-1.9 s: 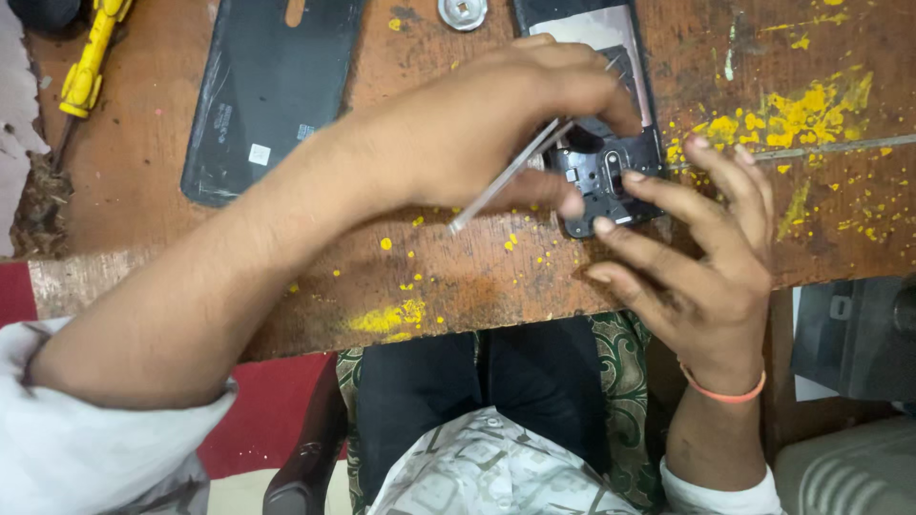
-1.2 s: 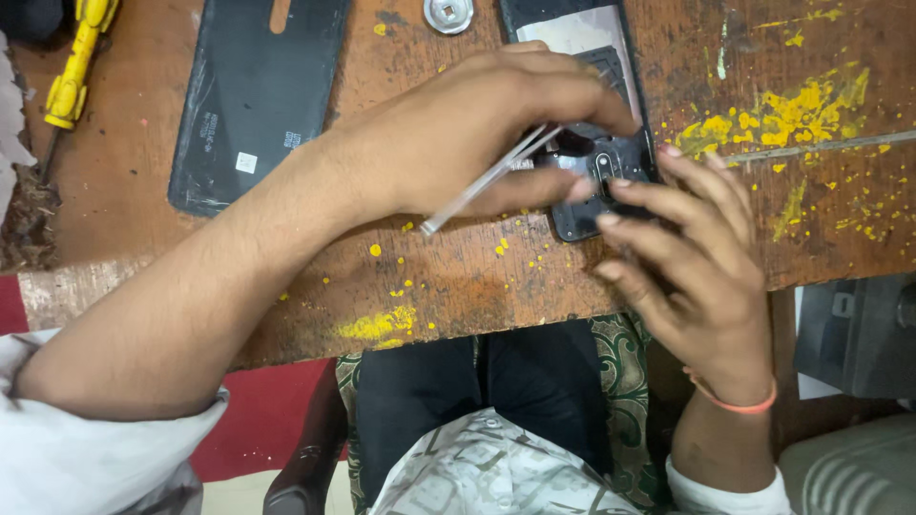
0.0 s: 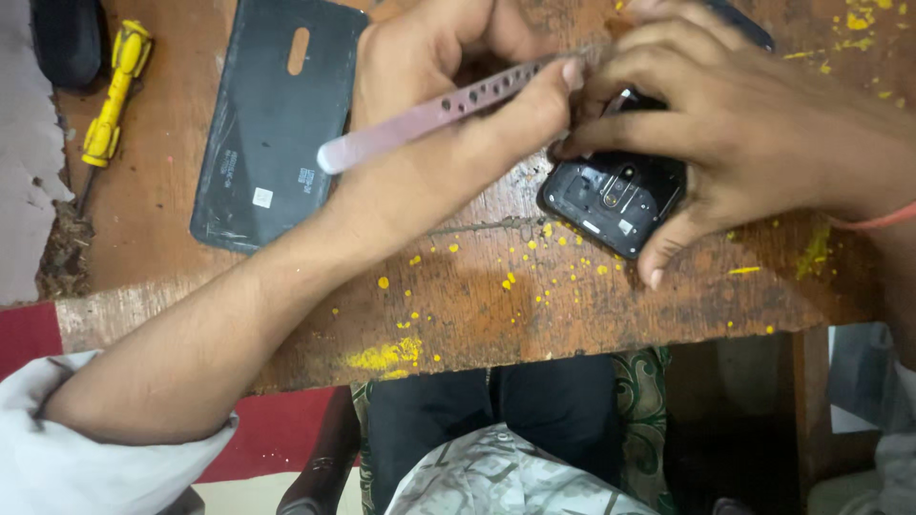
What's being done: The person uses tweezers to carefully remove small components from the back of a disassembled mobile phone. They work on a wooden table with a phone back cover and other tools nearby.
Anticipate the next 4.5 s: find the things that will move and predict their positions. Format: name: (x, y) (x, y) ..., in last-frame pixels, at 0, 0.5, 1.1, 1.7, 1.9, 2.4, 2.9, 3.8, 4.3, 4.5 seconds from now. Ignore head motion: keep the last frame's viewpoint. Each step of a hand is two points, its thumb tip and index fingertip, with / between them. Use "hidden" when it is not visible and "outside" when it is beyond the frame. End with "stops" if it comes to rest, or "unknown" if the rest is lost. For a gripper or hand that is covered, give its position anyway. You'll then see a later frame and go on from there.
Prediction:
black phone with exposed back: (658, 126) (708, 144) (710, 167) (712, 152) (670, 155) (652, 176) (658, 173) (570, 215) (529, 214) (504, 222)
metal tweezers: (455, 106) (492, 237) (476, 229) (517, 229) (517, 218) (507, 210) (502, 201) (479, 128) (493, 158) (485, 176)
left hand: (558, 86)/(527, 86) (541, 206)/(528, 183) (546, 187)/(528, 163) (562, 181)/(542, 144) (569, 164)/(552, 132) (562, 169)/(541, 147) (570, 156)/(540, 135) (543, 118)/(557, 31) (553, 211)/(562, 93) (525, 213)/(567, 136)
right hand: (666, 284)/(588, 149) (631, 268)/(623, 101) (612, 269)/(628, 137) (598, 236)/(627, 112) (580, 205)/(598, 82) (606, 124)/(594, 104) (625, 106)/(594, 102) (602, 171)/(569, 112) (623, 204)/(629, 141) (650, 208)/(615, 138)

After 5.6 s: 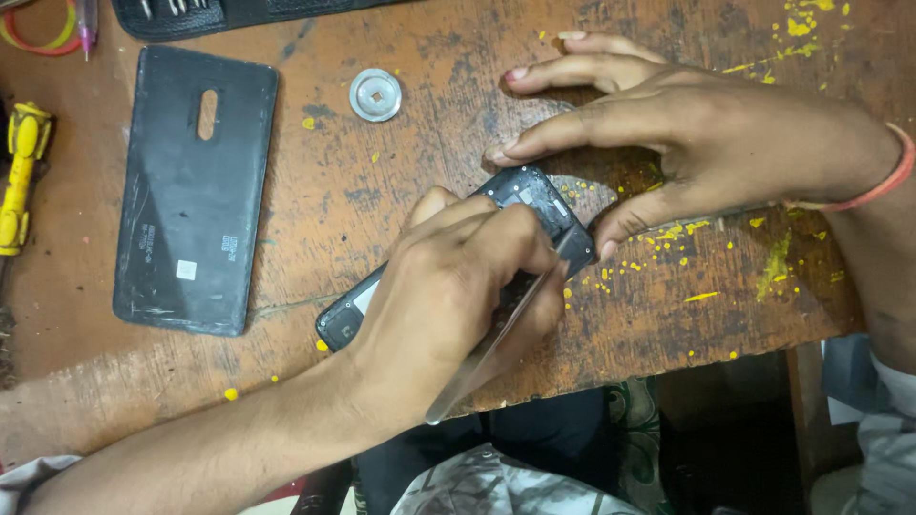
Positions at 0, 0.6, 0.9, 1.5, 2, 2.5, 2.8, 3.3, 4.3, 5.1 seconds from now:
metal tweezers: (501, 329) (503, 327) (500, 335) (508, 334) (502, 329) (495, 320) stops
left hand: (549, 291)/(532, 277) (553, 289)/(534, 269) (549, 300)/(541, 286) (552, 321)/(541, 293) (538, 319)/(535, 294) (540, 285)/(531, 266) (541, 280)/(524, 265) (534, 254)/(520, 244) (538, 277)/(526, 251) (536, 277)/(525, 253)
right hand: (619, 259)/(517, 165) (616, 261)/(512, 166) (608, 247)/(513, 169) (608, 242)/(513, 164) (612, 247)/(519, 167) (601, 243)/(508, 167) (604, 245)/(513, 166) (605, 250)/(512, 166) stops

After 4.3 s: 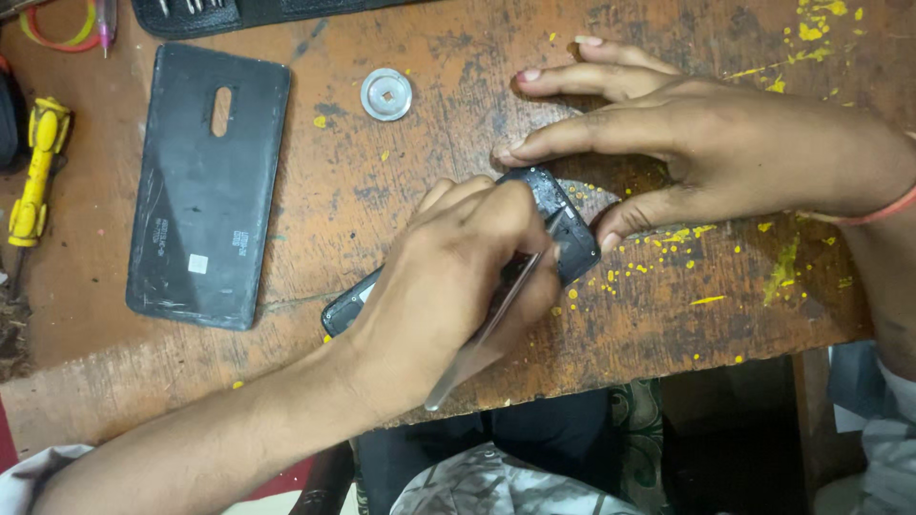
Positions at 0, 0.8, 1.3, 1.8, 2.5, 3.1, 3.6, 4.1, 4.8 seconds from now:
metal tweezers: (497, 315) (499, 313) (502, 316) (498, 318) (504, 325) (496, 314) (497, 321) (498, 331) (434, 315)
left hand: (546, 275)/(534, 250) (544, 276)/(533, 251) (539, 278)/(528, 258) (537, 284)/(532, 256) (548, 303)/(537, 281) (540, 279)/(526, 253) (539, 288)/(536, 264) (546, 301)/(536, 280) (525, 285)/(495, 281)
right hand: (613, 248)/(520, 167) (607, 251)/(514, 166) (609, 250)/(519, 167) (602, 249)/(510, 165) (603, 255)/(513, 166) (611, 252)/(516, 166) (614, 252)/(516, 164) (613, 250)/(555, 209) (591, 206)/(577, 186)

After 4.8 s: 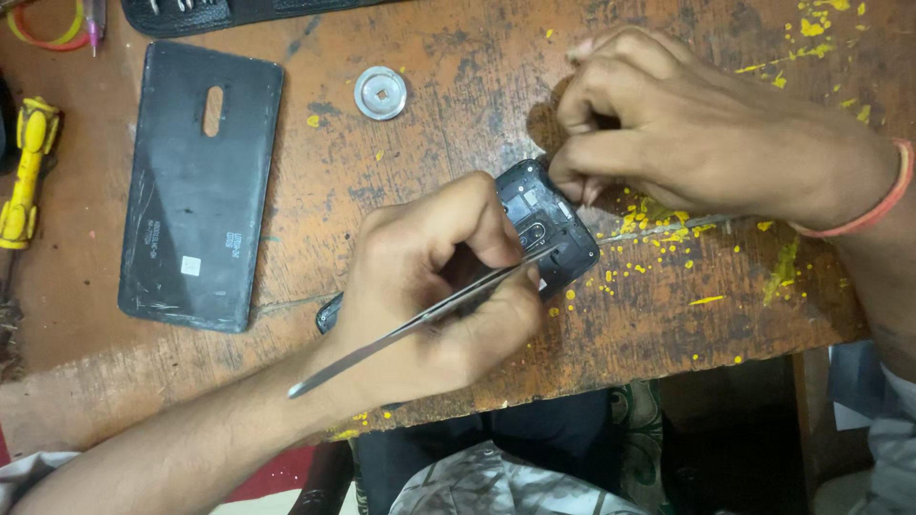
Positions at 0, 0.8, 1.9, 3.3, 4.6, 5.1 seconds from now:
metal tweezers: (429, 315) (454, 320) (498, 322) (488, 318) (493, 314) (477, 307)
left hand: (521, 285)/(490, 281) (529, 290)/(499, 279) (533, 281)/(520, 261) (536, 269)/(507, 253) (543, 267)/(523, 250) (539, 262)/(505, 253)
right hand: (589, 204)/(575, 184) (593, 225)/(601, 197) (607, 174)/(596, 158) (614, 192)/(634, 186) (612, 257)/(527, 159) (590, 216)/(573, 193)

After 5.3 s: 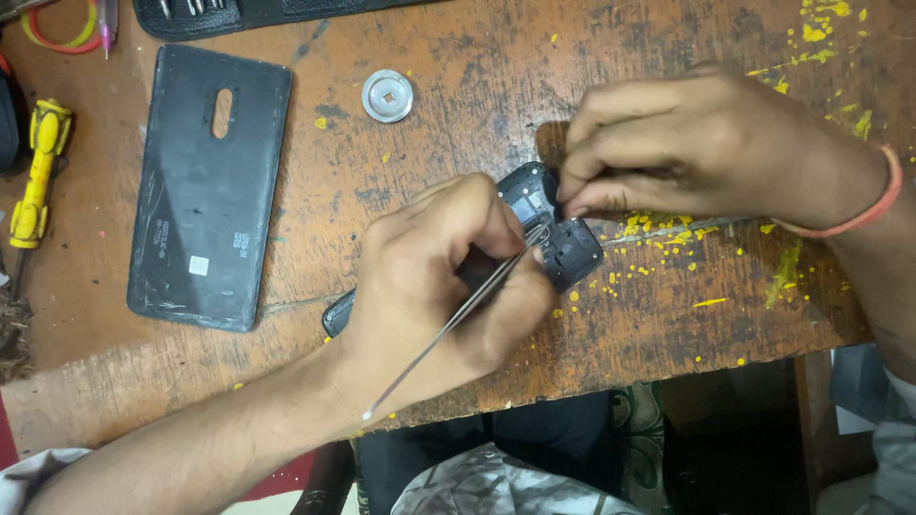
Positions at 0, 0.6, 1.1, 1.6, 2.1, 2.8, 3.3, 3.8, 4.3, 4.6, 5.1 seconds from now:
metal tweezers: (462, 315) (472, 325) (498, 321) (504, 327) (509, 339) (506, 336) (509, 339) (512, 340) (508, 338) (505, 331) (511, 336)
left hand: (532, 265)/(495, 257) (534, 273)/(502, 266) (557, 281)/(537, 271) (560, 285)/(542, 277) (554, 303)/(544, 292) (551, 306)/(542, 293) (555, 306)/(546, 292) (548, 319)/(542, 301) (556, 301)/(547, 295) (558, 301)/(547, 282) (558, 305)/(548, 286)
right hand: (588, 217)/(582, 193) (585, 197)/(593, 161) (580, 199)/(566, 140) (576, 205)/(544, 162) (575, 213)/(534, 174) (567, 209)/(525, 177) stops

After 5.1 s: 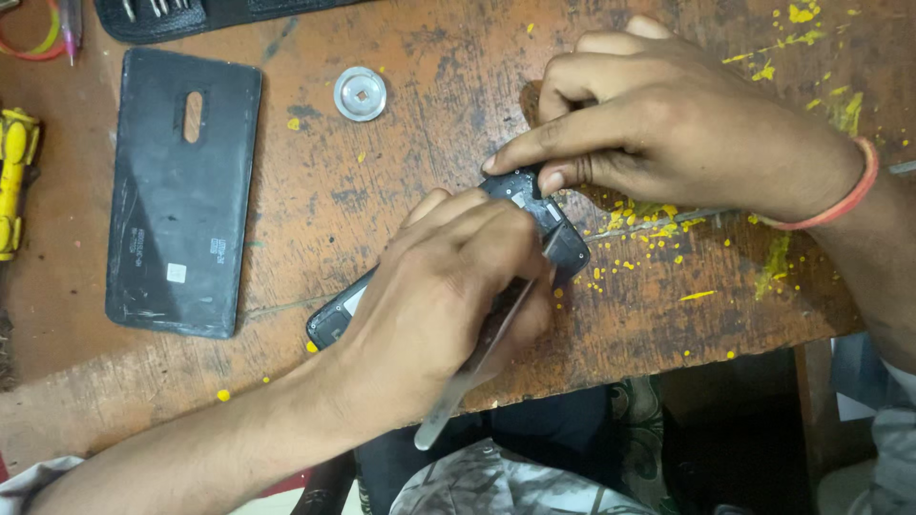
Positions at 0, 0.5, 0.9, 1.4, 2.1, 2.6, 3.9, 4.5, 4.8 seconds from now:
left hand: (540, 303)/(527, 285) (538, 298)/(522, 281) (539, 287)/(522, 272) (537, 288)/(520, 276) (542, 286)/(517, 272) (536, 292)/(511, 275) (537, 291)/(515, 272) (544, 296)/(518, 278) (542, 273)/(515, 253)

